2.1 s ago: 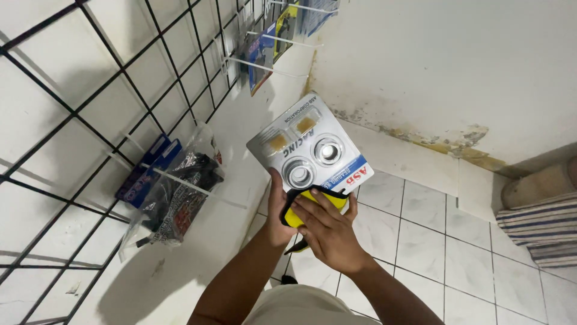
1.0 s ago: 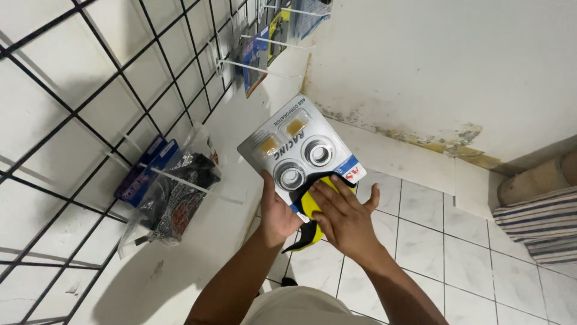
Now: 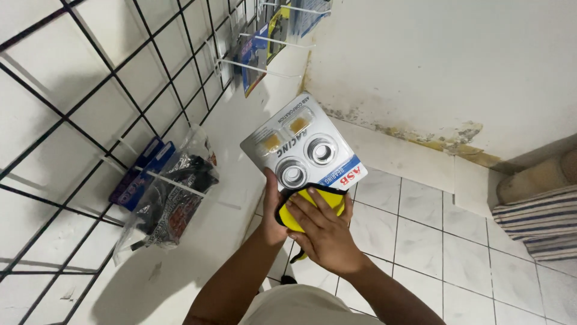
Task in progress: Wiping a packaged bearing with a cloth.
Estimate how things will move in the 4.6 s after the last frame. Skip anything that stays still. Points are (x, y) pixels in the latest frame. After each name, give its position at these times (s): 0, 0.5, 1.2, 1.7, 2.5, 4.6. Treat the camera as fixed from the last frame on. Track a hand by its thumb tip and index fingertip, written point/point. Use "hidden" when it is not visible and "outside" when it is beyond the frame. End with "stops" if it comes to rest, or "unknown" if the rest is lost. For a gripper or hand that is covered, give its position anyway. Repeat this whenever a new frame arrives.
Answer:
silver ASB bearing blister pack: (304, 153) (301, 153) (302, 157) (302, 157) (309, 170) (323, 158)
yellow cloth with black trim: (308, 210) (299, 220) (320, 203) (325, 197) (338, 219) (332, 209)
left hand: (265, 174)/(293, 160) (262, 173)/(288, 166) (257, 170)/(299, 164) (258, 169)/(300, 161) (270, 166)/(302, 174) (450, 246)/(455, 226)
right hand: (291, 234)/(290, 205) (302, 235)/(288, 211) (321, 210)/(311, 187) (322, 204)/(314, 180) (348, 180)/(349, 160) (356, 166)/(361, 150)

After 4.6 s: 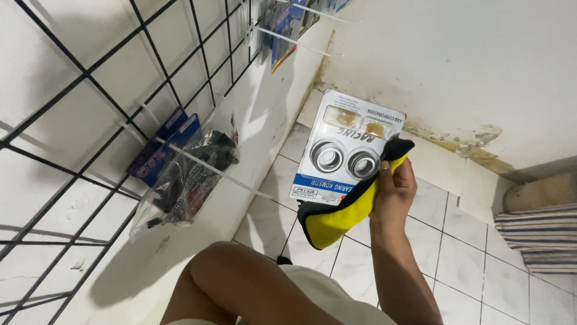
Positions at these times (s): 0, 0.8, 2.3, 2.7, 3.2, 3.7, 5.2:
silver ASB bearing blister pack: (349, 151) (344, 142) (343, 157) (342, 157) (334, 150) (339, 154) (348, 162)
yellow cloth with black trim: (352, 204) (346, 196) (357, 178) (353, 189) (348, 184) (353, 187) (345, 196)
left hand: (479, 261)/(488, 241) outside (317, 186)/(308, 159) (302, 161)/(320, 158) (294, 152)/(316, 149) (309, 171)/(313, 159) (311, 165)/(328, 156)
right hand: (384, 164)/(392, 147) (379, 155)/(386, 140) (352, 172)/(366, 143) (336, 176)/(353, 145) (332, 190)/(347, 158) (365, 184)/(379, 167) (352, 180)/(366, 180)

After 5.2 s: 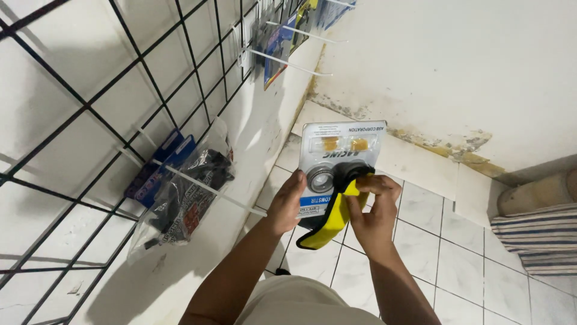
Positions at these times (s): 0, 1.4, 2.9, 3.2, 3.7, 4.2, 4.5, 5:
yellow cloth with black trim: (338, 205) (324, 210) (323, 209) (327, 210) (323, 205) (327, 207) (327, 208) (326, 212)
left hand: (304, 176)/(320, 166) (297, 173)/(317, 164) (292, 172)/(318, 158) (315, 198)/(312, 175) (295, 182)/(316, 168) (305, 172)/(324, 159) (303, 174)/(322, 168) (292, 177)/(319, 169)
right hand: (344, 189)/(357, 189) (323, 194)/(323, 188) (319, 189)/(318, 181) (317, 193)/(317, 185) (309, 195)/(331, 162) (325, 192)/(338, 167) (316, 197)/(329, 164) (313, 199)/(304, 185)

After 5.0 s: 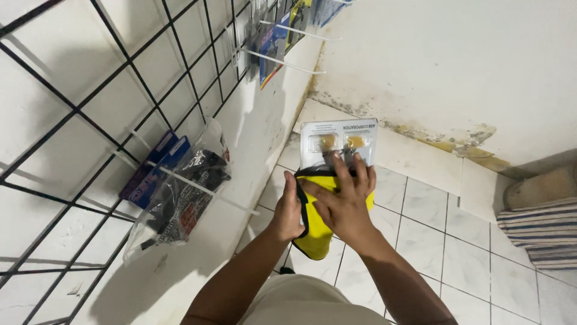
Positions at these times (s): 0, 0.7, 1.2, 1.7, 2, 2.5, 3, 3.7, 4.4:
silver ASB bearing blister pack: (335, 171) (328, 164) (330, 171) (324, 162) (324, 163) (325, 166) (322, 163) (322, 164) (317, 165)
yellow cloth with black trim: (323, 209) (312, 211) (312, 214) (314, 210) (321, 204) (321, 216) (325, 201) (324, 207) (335, 213)
left hand: (288, 175)/(316, 167) (276, 168)/(303, 165) (287, 169)/(310, 171) (287, 174)/(295, 167) (283, 168)/(299, 163) (285, 171)/(308, 163) (283, 172)/(302, 159) (285, 169)/(298, 160) (269, 173)/(292, 173)
right hand: (310, 197)/(300, 183) (300, 199)/(288, 181) (299, 195)/(295, 171) (308, 191)/(322, 156) (324, 181)/(326, 161) (331, 179)/(332, 173) (329, 176)/(326, 158) (330, 175)/(331, 154) (350, 179)/(353, 163)

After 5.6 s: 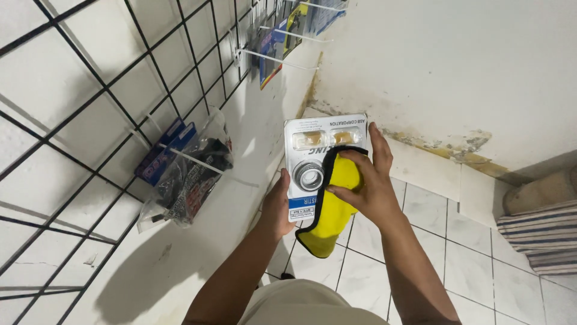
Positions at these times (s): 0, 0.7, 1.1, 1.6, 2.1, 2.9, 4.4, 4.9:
silver ASB bearing blister pack: (326, 167) (316, 163) (320, 167) (325, 172) (325, 168) (310, 158) (317, 156) (312, 149)
yellow cloth with black trim: (334, 200) (335, 208) (338, 203) (339, 202) (342, 200) (329, 200) (318, 203) (307, 209)
left hand: (279, 172)/(303, 170) (270, 170)/(295, 169) (272, 171)/(297, 173) (278, 173)/(303, 174) (277, 173)/(301, 172) (266, 167)/(292, 164) (268, 163)/(295, 162) (252, 164)/(282, 174)
right hand: (327, 186)/(340, 152) (346, 178)/(356, 162) (337, 188)/(350, 152) (323, 195)/(326, 164) (326, 192)/(337, 155) (337, 179)/(350, 151) (282, 235)/(284, 196) (276, 244)/(282, 198)

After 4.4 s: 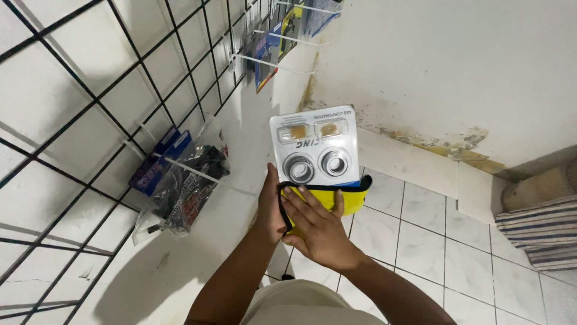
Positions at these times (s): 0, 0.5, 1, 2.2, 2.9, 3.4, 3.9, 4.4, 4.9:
silver ASB bearing blister pack: (316, 159) (310, 152) (302, 151) (309, 148) (310, 147) (306, 145) (306, 148) (303, 147) (311, 153)
yellow cloth with black trim: (317, 206) (307, 211) (316, 207) (320, 204) (309, 212) (313, 208) (323, 198) (315, 198) (330, 202)
left hand: (266, 167)/(294, 165) (251, 168)/(281, 177) (252, 159)/(288, 155) (267, 166)/(297, 154) (262, 166)/(297, 165) (269, 166)/(301, 157) (274, 169)/(298, 160) (272, 166)/(303, 152) (277, 166)/(310, 156)
right hand: (282, 239)/(283, 199) (276, 248)/(281, 201) (299, 223)/(316, 183) (296, 224)/(308, 183) (290, 238)/(292, 199) (291, 237)/(296, 200) (299, 214)/(312, 175) (290, 225)/(300, 184) (343, 178)/(346, 146)

